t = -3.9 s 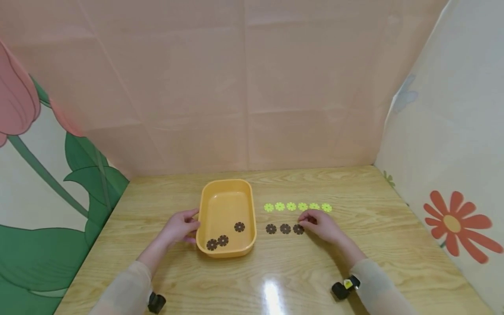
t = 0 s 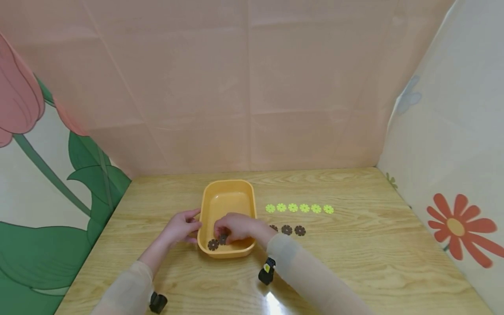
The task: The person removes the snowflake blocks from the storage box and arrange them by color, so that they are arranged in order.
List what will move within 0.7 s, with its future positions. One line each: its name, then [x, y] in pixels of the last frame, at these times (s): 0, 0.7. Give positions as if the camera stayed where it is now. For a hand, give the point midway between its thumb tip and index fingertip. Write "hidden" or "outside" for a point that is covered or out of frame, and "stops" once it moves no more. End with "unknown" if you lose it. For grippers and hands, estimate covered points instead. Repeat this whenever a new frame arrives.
brown snowflake block: [223, 239] [231, 221]
right hand: [231, 241] [239, 223]

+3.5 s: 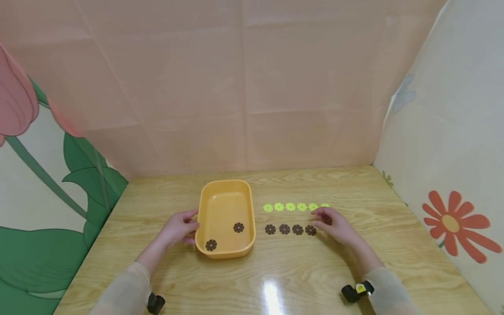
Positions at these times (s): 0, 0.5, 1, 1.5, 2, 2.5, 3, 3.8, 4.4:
brown snowflake block: [211, 245] [211, 245] [211, 245] [211, 245] [211, 245] [212, 246] [214, 246] [213, 243] [220, 231]
right hand: [321, 220] [279, 211] [235, 228] [220, 240] [219, 243] [221, 247] [222, 246] [222, 243] [229, 230]

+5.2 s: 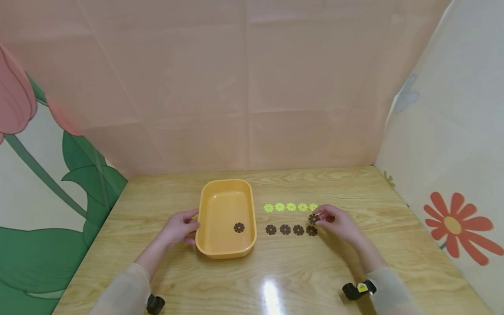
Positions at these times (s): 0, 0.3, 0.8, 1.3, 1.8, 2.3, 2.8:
brown snowflake block: [314, 219] [325, 228] stops
right hand: [324, 219] [335, 225] [335, 229] [338, 224] [321, 216] [271, 216] [244, 220]

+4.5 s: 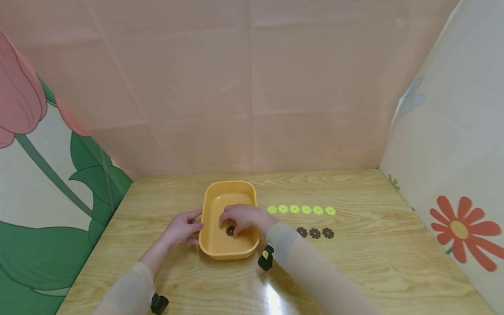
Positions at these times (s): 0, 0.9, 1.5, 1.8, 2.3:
brown snowflake block: [231, 231] [228, 231] [227, 231] [226, 231] [221, 225]
right hand: [237, 233] [237, 233] [235, 233] [234, 233] [228, 227]

